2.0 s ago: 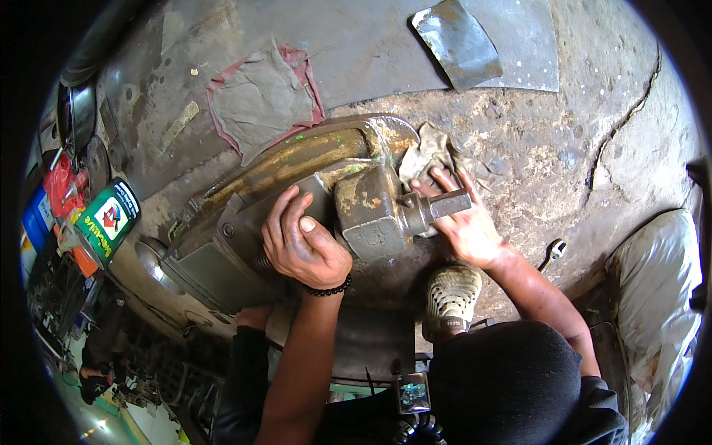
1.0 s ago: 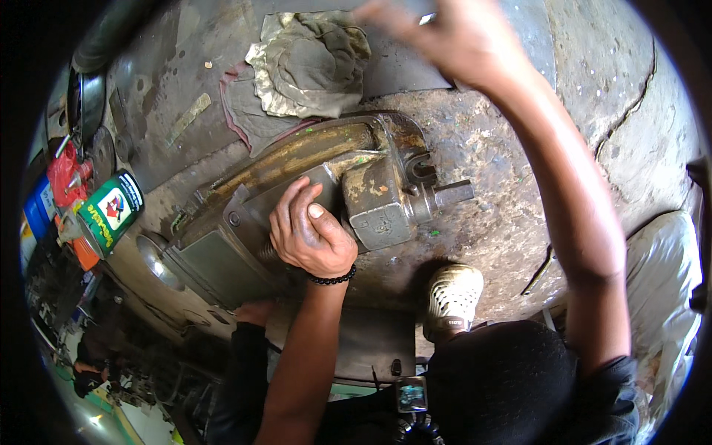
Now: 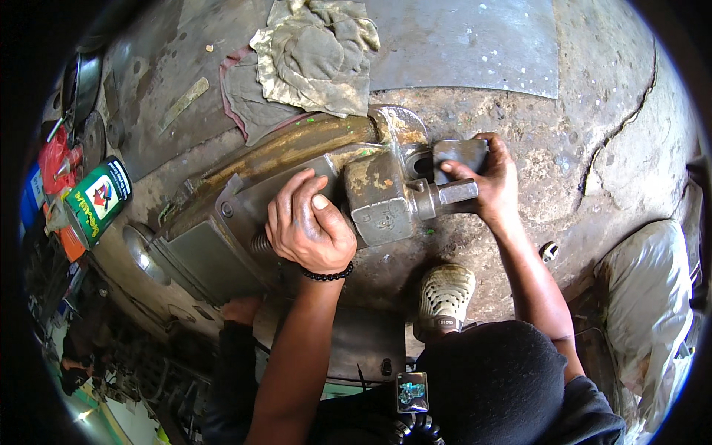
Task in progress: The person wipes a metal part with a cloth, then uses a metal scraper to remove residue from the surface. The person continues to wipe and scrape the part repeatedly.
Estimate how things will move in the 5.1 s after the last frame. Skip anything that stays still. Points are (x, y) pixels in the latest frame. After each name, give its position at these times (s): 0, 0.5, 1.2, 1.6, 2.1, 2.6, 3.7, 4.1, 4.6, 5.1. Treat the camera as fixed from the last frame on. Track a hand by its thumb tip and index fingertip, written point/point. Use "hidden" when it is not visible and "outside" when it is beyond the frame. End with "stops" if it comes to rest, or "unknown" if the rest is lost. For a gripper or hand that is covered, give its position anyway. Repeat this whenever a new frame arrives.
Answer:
thin bent metal scraper sheet: (458, 159) (443, 156) (455, 186) (444, 186) (443, 183) (442, 184) (431, 182) stops
right hand: (443, 163)/(467, 142) (428, 154)/(454, 147) (439, 162)/(451, 154) (428, 160)/(440, 157) (429, 155)/(443, 158) (429, 153)/(442, 162) (430, 152)/(437, 165) stops

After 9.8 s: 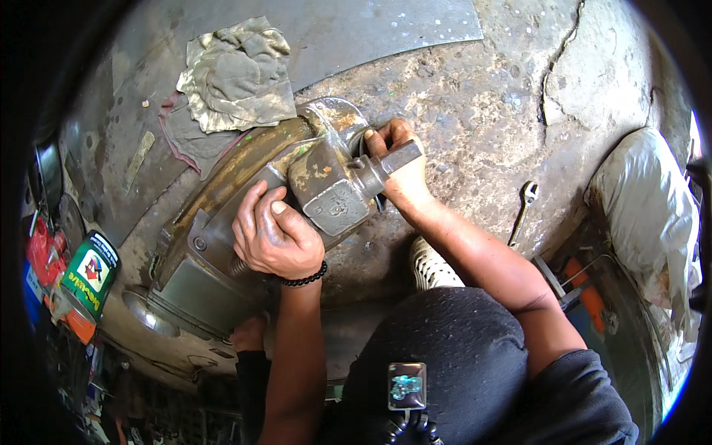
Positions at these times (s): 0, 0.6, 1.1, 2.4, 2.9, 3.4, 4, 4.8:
dirty beige cloth: (237, 76) (237, 76) (237, 76) (228, 77) (380, 91) (390, 116) (443, 131) (265, 39)
thin bent metal scraper sheet: (373, 156) (370, 151) (368, 152) (419, 20) (419, 20) (419, 20) (419, 20) (460, 32)
right hand: (367, 137)/(380, 147) (367, 135)/(380, 144) (365, 136)/(377, 144) (246, 94)/(211, 60) (424, 97)/(382, 83) (416, 147)/(380, 129) (475, 146)/(446, 118) (364, 19)/outside

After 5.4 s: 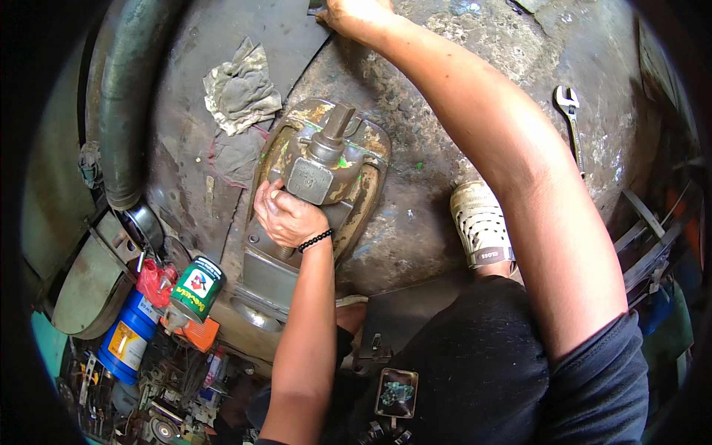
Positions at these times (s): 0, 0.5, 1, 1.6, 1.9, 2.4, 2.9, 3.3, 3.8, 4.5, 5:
thin bent metal scraper sheet: (317, 7) (350, 50) (383, 101) (367, 102) (410, 125) (391, 143) (382, 137) (379, 136) (376, 138) (375, 136) hidden
right hand: (320, 11)/outside outside (364, 122)/(390, 94) (367, 119)/(341, 95) (373, 114)/(390, 94) (365, 117)/(383, 111) (367, 118)/(383, 115) (367, 117)/(383, 115) (365, 117)/(380, 117) stops

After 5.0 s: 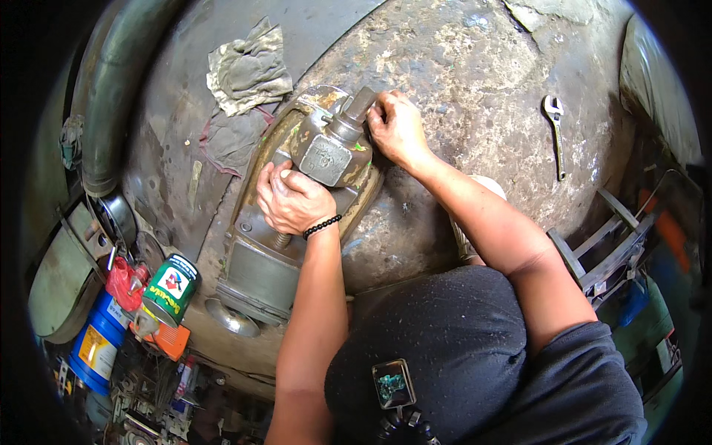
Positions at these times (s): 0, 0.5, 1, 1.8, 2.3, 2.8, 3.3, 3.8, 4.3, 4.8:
dirty beige cloth: (248, 69) (248, 69) (248, 69) (248, 69) (248, 69) (248, 69) (248, 69) (248, 69) (254, 23) (373, 117)
left hand: (284, 170)/(287, 163) (283, 171)/(286, 163) (282, 171)/(285, 165) (269, 175)/(271, 168) (269, 176)/(264, 166) (270, 173)/(268, 162) (276, 175)/(275, 162) stops
right hand: (370, 113)/(379, 111) (371, 112)/(380, 110) (369, 111)/(380, 112) (363, 112)/(370, 106) (361, 113)/(368, 111) (363, 112)/(369, 108) (369, 109)/(375, 105) (292, 13)/outside (293, 22)/(292, 4) (387, 134)/(361, 114)

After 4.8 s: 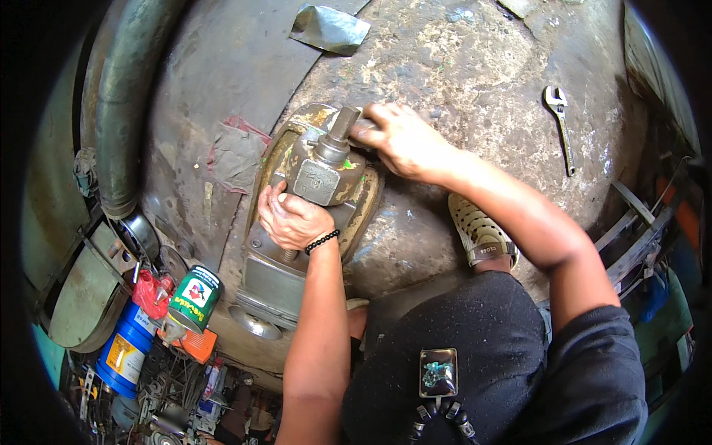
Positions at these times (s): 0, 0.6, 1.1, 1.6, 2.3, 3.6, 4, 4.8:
dirty beige cloth: (365, 130) (360, 127) (360, 122) (336, 114) (347, 103) (646, 269) (678, 289) (684, 179)
left hand: (281, 193)/(282, 182) (280, 194)/(283, 184) (282, 192)/(282, 182) (278, 193)/(278, 183) (275, 194)/(277, 184) (174, 361)/(163, 351) (184, 367)/(174, 359) (227, 400)/(212, 383)
right hand: (381, 145)/(352, 128) (375, 153)/(350, 133) (373, 131)/(367, 118) (357, 137)/(347, 123) (361, 121)/(342, 101) (644, 282)/(668, 265) (672, 302)/(690, 290) (673, 203)/(683, 150)

